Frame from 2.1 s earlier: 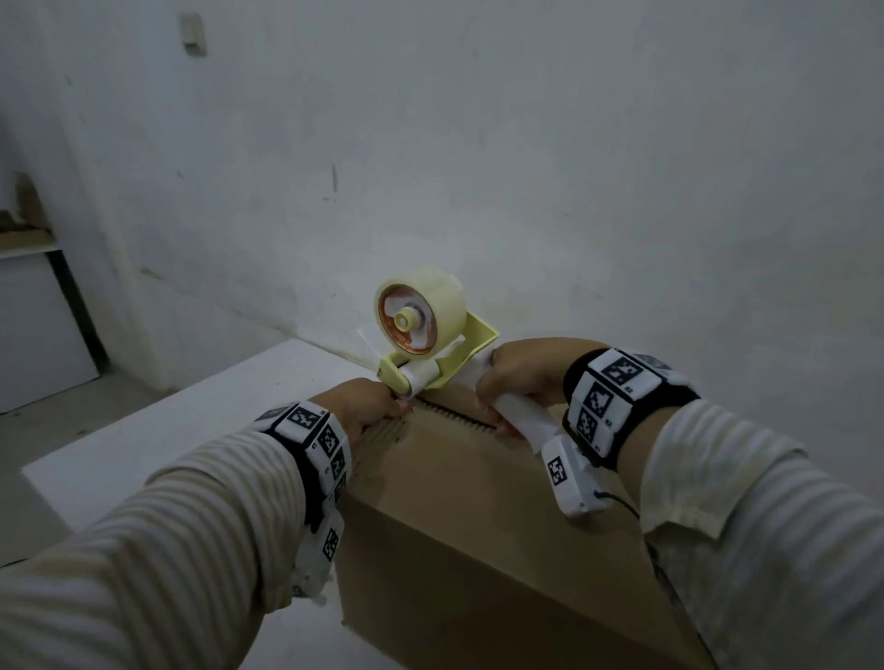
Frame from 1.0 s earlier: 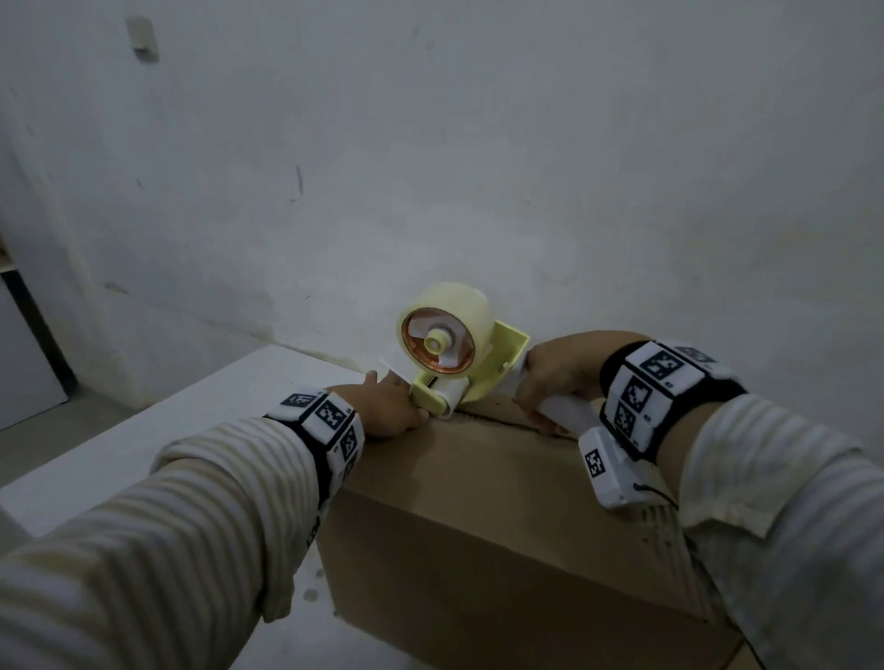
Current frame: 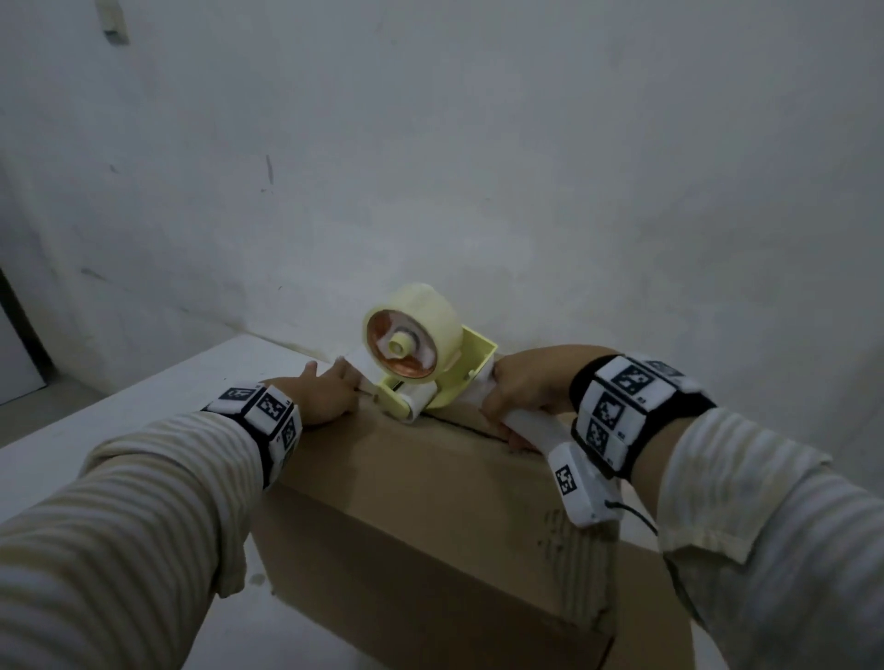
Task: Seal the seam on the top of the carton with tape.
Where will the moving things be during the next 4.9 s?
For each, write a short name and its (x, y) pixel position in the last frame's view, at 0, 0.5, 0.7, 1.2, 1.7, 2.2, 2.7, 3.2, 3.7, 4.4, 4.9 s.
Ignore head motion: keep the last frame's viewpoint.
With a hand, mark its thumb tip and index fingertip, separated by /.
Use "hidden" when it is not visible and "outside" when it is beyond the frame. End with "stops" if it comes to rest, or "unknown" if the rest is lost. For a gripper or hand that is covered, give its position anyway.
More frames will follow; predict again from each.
yellow tape dispenser with white handle and clear tape roll: (437, 359) (481, 380) (487, 379) (568, 394) (583, 406) (624, 425) (662, 425) (659, 420) (714, 460) (722, 485) (741, 415)
left hand: (345, 402)/(344, 383) (373, 396)/(366, 386) (395, 419)/(382, 419) (401, 416)/(398, 391) (469, 448)/(464, 422) (494, 460)/(496, 428) (655, 552)/(571, 456) (588, 515)/(545, 433) (573, 510)/(535, 441) (582, 507)/(592, 453) (607, 521)/(600, 507)
right hand: (490, 424)/(491, 422) (542, 439)/(554, 445) (537, 436)/(549, 442) (630, 459)/(637, 461) (632, 462)/(642, 459) (693, 489)/(712, 486) (730, 501)/(745, 504) (720, 505)/(731, 503) (790, 547)/(814, 549) (775, 592)/(780, 576) (762, 515)/(771, 510)

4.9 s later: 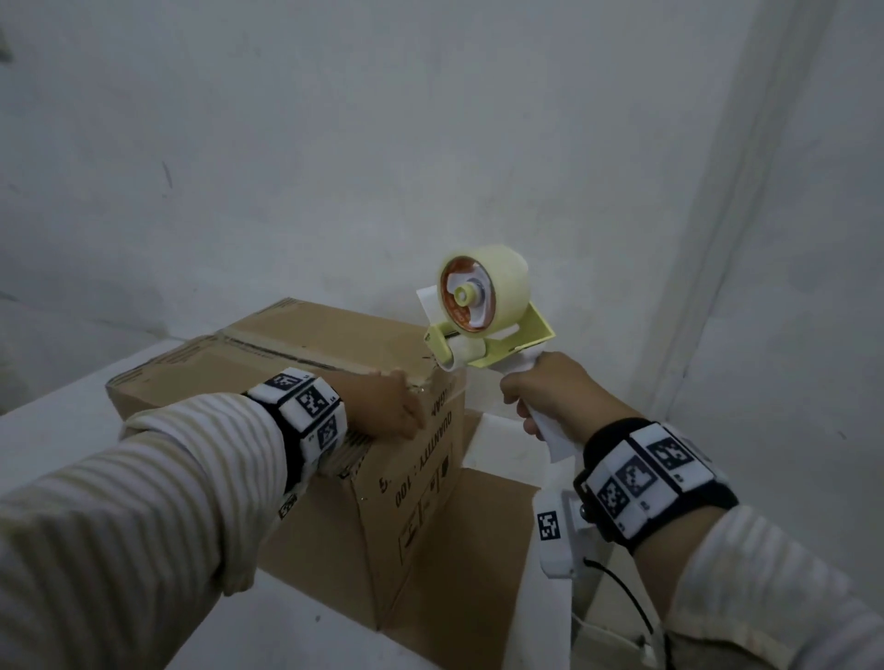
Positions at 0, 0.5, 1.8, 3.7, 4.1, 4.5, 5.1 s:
yellow tape dispenser with white handle and clear tape roll: (496, 326) (433, 218) (430, 294) (418, 303) (403, 308) (403, 318) (398, 320)
left hand: (417, 424)/(425, 420) (382, 289)/(387, 344) (443, 314)/(433, 312) (406, 359)/(418, 350) (358, 408)/(377, 392) (304, 500)/(383, 421) (334, 486)/(380, 419)
right hand: (515, 398)/(518, 392) (444, 301)/(451, 297) (412, 346)/(416, 346) (402, 343)/(413, 351) (389, 353)/(386, 364) (386, 359)/(392, 370) (379, 368)/(384, 379)

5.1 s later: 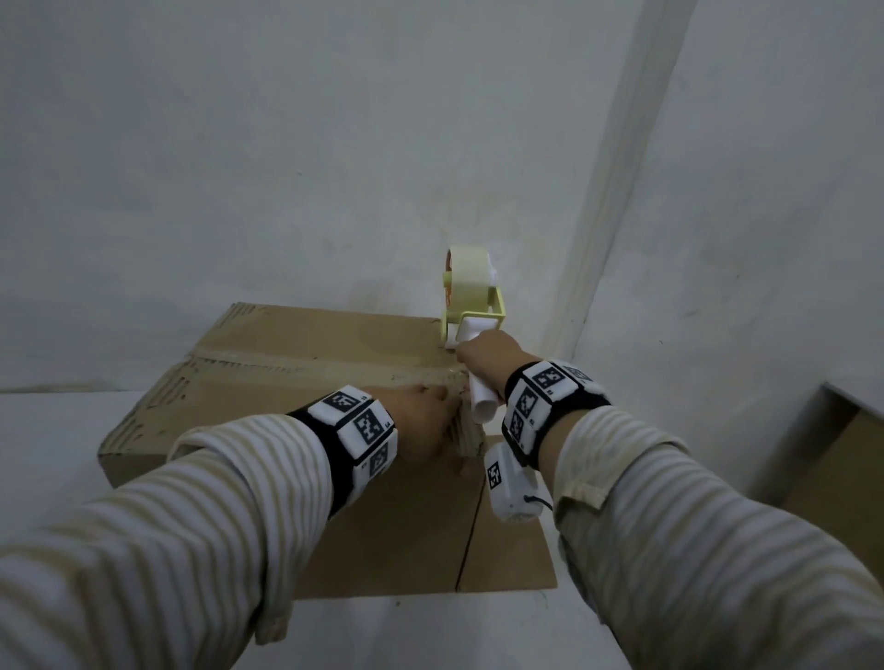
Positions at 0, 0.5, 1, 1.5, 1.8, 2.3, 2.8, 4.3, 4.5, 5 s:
yellow tape dispenser with white handle and clear tape roll: (472, 307) (487, 317) (472, 278) (494, 294) (514, 307) (548, 327) (536, 283) (501, 247) (502, 243) (506, 252)
left hand: (465, 459)/(458, 397) (473, 429)/(463, 404) (433, 359)/(423, 352) (440, 359)/(433, 360) (443, 378)/(456, 356) (465, 380)/(457, 373) (450, 321)/(446, 328) (437, 287)/(442, 290) (451, 293)/(450, 292) (440, 306)/(443, 293)
right hand: (463, 351)/(466, 360) (472, 360)/(480, 369) (475, 321)/(482, 321) (495, 339)/(502, 338) (508, 360)/(515, 358) (537, 369)/(539, 375) (524, 331)/(528, 335) (488, 288)/(495, 292) (486, 284)/(496, 287) (492, 291)/(499, 295)

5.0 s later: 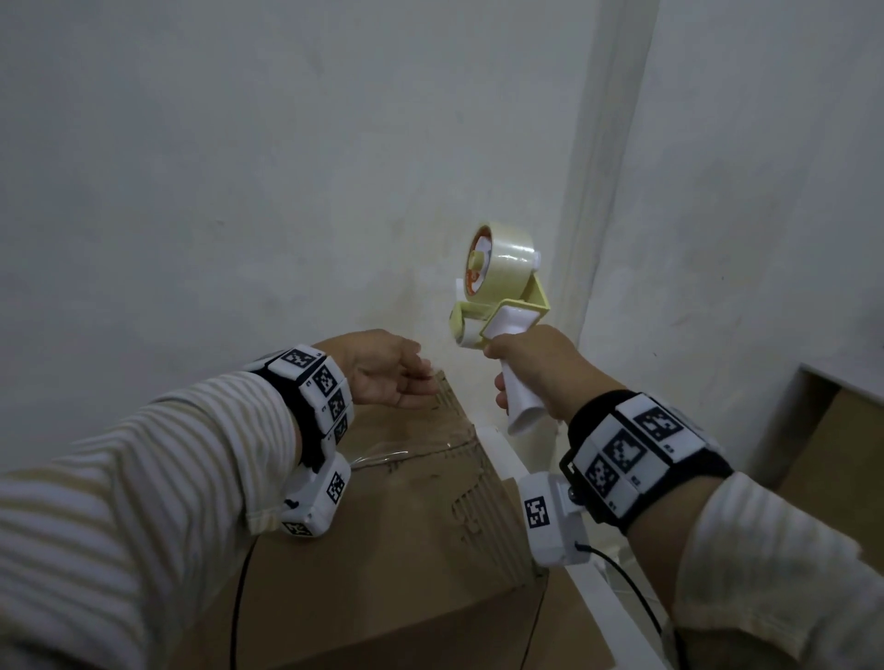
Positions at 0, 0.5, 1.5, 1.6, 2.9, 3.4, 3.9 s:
yellow tape dispenser with white handle and clear tape roll: (501, 298) (506, 297) (512, 300) (512, 299) (512, 294) (519, 288) (501, 297)
left hand: (426, 374)/(424, 351) (435, 346)/(437, 347) (452, 318)/(464, 347) (471, 324)/(461, 348) (387, 341)/(398, 344) (402, 336)/(409, 358) (410, 386)/(417, 373)

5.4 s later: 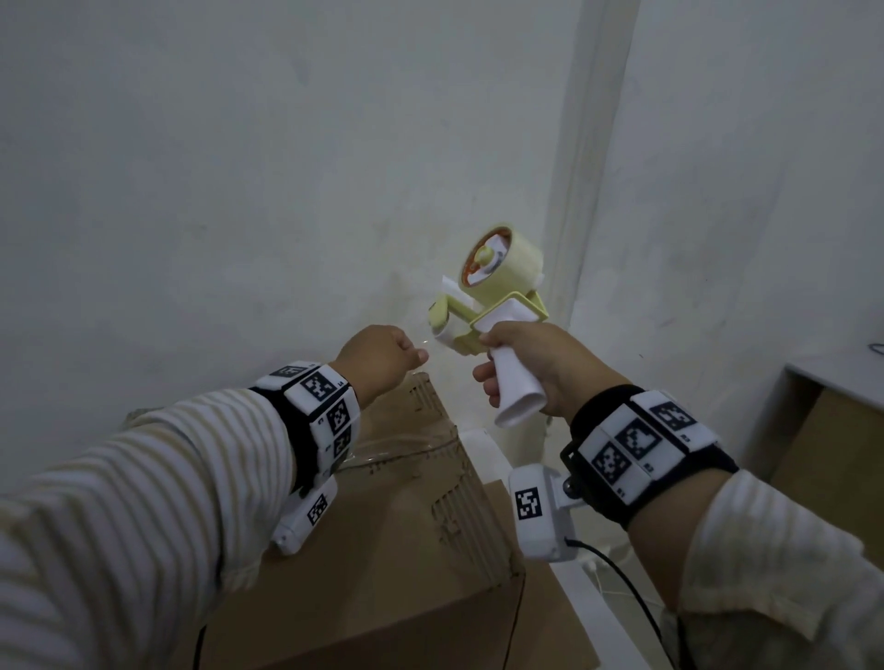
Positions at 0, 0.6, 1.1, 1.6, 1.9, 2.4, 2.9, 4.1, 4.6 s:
yellow tape dispenser with white handle and clear tape roll: (495, 297) (496, 293) (478, 296) (478, 290) (463, 289) (459, 293) (477, 296) (470, 303) (467, 306)
left hand: (426, 350)/(411, 362) (391, 339)/(397, 346) (432, 331)/(429, 363) (419, 330)/(412, 355) (402, 342)/(400, 356) (404, 345)/(389, 359) (406, 344)/(405, 354) (456, 346)/(438, 316) (447, 299)/(446, 339)
right hand: (481, 340)/(481, 352) (484, 338)/(484, 348) (469, 348)/(473, 357) (471, 340)/(473, 353) (461, 344)/(462, 353) (458, 344)/(458, 356) (472, 351)/(475, 359) (454, 355)/(457, 367) (453, 360)/(459, 369)

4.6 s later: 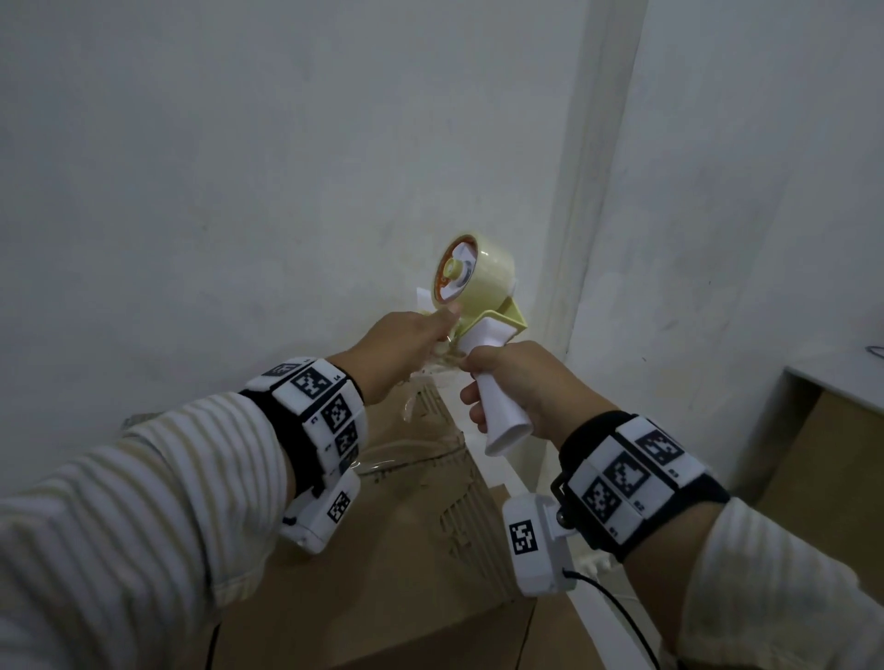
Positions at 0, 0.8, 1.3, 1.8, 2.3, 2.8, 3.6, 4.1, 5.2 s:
yellow tape dispenser with white handle and clear tape roll: (477, 311) (461, 323) (465, 320) (473, 315) (479, 313) (481, 312) (490, 321) (488, 332) (488, 331)
left hand: (455, 304)/(453, 344) (438, 350)/(438, 362) (430, 339)/(440, 331) (429, 352)/(426, 317) (424, 348)/(408, 355) (416, 355)/(402, 374) (428, 362)/(418, 367) (420, 373)/(417, 380) (431, 388)/(426, 398)
right hand: (462, 367)/(468, 376) (454, 380)/(463, 386) (459, 375)/(467, 382) (465, 368)/(470, 376) (470, 358)/(476, 375) (473, 345)/(471, 363) (482, 356)/(482, 372) (486, 367)/(487, 383) (487, 357)/(477, 364)

